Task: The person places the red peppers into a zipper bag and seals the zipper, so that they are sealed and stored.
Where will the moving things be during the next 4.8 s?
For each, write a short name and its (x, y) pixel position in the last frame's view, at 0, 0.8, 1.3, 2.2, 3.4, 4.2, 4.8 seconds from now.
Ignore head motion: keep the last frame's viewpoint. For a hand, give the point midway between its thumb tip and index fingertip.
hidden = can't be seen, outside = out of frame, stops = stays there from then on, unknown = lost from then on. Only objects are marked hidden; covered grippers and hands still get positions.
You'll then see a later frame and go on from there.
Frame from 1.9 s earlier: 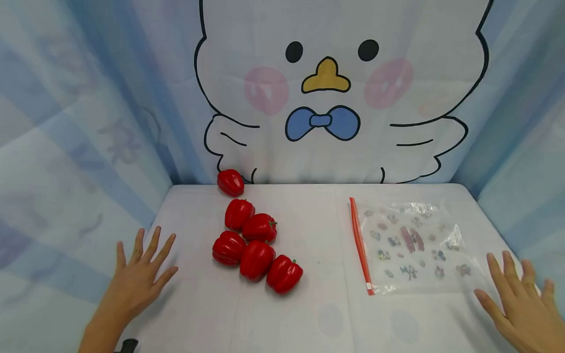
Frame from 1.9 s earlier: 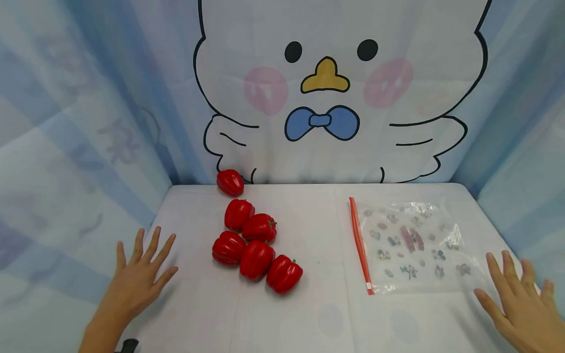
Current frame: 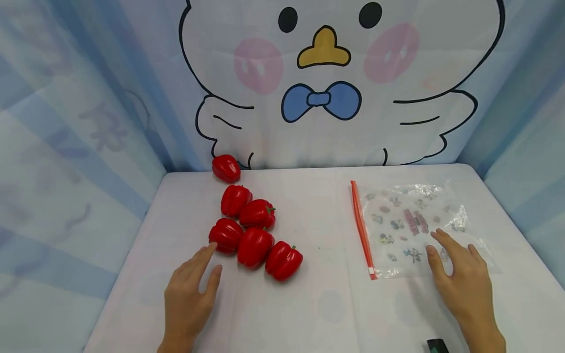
red bell pepper: (283, 261) (283, 261) (283, 261) (288, 260) (297, 257) (332, 244) (352, 229)
left hand: (221, 254) (267, 258) (281, 257) (295, 257) (303, 258) (334, 239) (353, 222)
right hand: (430, 238) (393, 235) (378, 237) (372, 241) (384, 246) (389, 244) (382, 245)

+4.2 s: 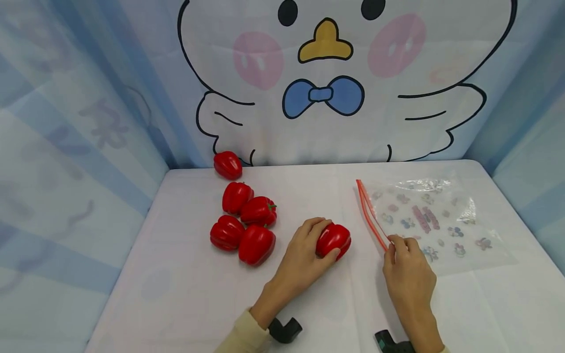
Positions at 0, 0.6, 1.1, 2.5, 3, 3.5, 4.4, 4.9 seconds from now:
red bell pepper: (333, 242) (354, 227) (357, 229) (370, 223) (375, 220) (385, 216) (394, 213) (380, 216)
left hand: (336, 237) (355, 220) (359, 221) (366, 224) (371, 219) (380, 217) (386, 211) (375, 220)

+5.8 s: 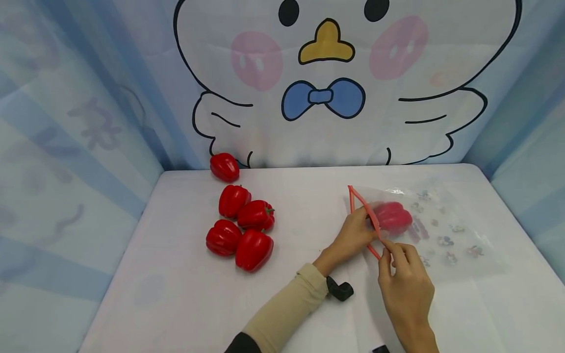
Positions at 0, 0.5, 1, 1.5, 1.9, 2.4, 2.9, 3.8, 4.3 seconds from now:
left hand: (384, 218) (382, 217) (380, 220) (375, 227) (367, 229) (352, 232) (333, 235) (290, 242) (276, 244)

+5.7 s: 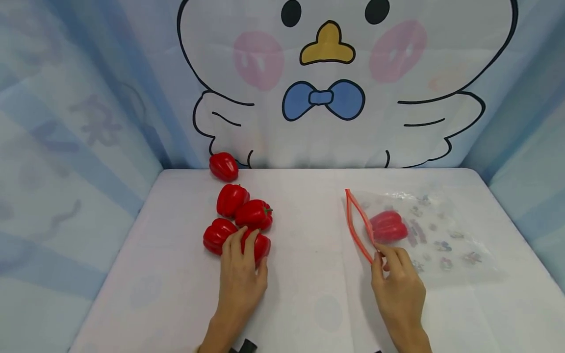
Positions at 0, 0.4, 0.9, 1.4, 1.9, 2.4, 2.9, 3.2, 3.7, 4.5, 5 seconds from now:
clear zipper bag with red seal: (417, 237) (421, 237) (422, 239) (421, 240) (419, 243) (423, 245) stops
red bell pepper: (253, 248) (258, 249) (265, 253) (265, 251) (271, 254) (286, 262) (296, 258) (305, 253) (322, 246) (334, 238) (341, 238)
left hand: (265, 247) (266, 249) (270, 249) (272, 251) (278, 255) (288, 256) (297, 254) (307, 247) (323, 238) (335, 230) (341, 230)

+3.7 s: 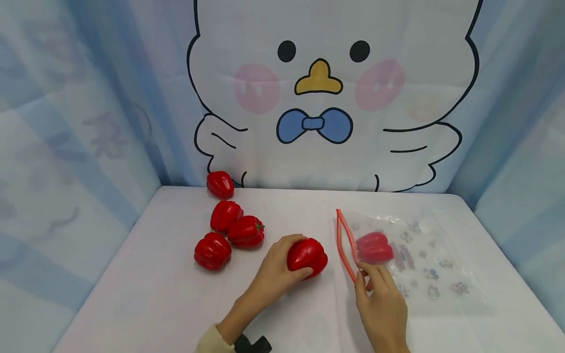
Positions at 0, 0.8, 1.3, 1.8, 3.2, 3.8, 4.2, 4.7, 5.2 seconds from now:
red bell pepper: (306, 258) (318, 251) (325, 251) (333, 251) (348, 253) (352, 259) (352, 260) (351, 258) (355, 257)
left hand: (310, 252) (321, 245) (327, 245) (335, 244) (351, 248) (355, 253) (350, 256) stops

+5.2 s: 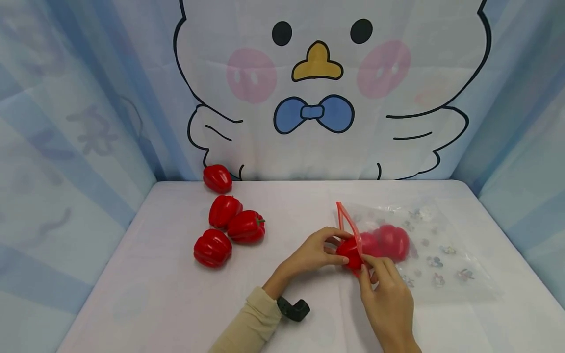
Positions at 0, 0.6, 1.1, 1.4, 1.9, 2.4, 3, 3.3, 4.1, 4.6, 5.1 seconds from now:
red bell pepper: (358, 251) (370, 253) (375, 253) stops
left hand: (350, 247) (358, 253) (362, 254) (363, 256) (362, 258) (360, 259) (316, 250) (296, 243) (261, 229) (252, 229) (253, 228)

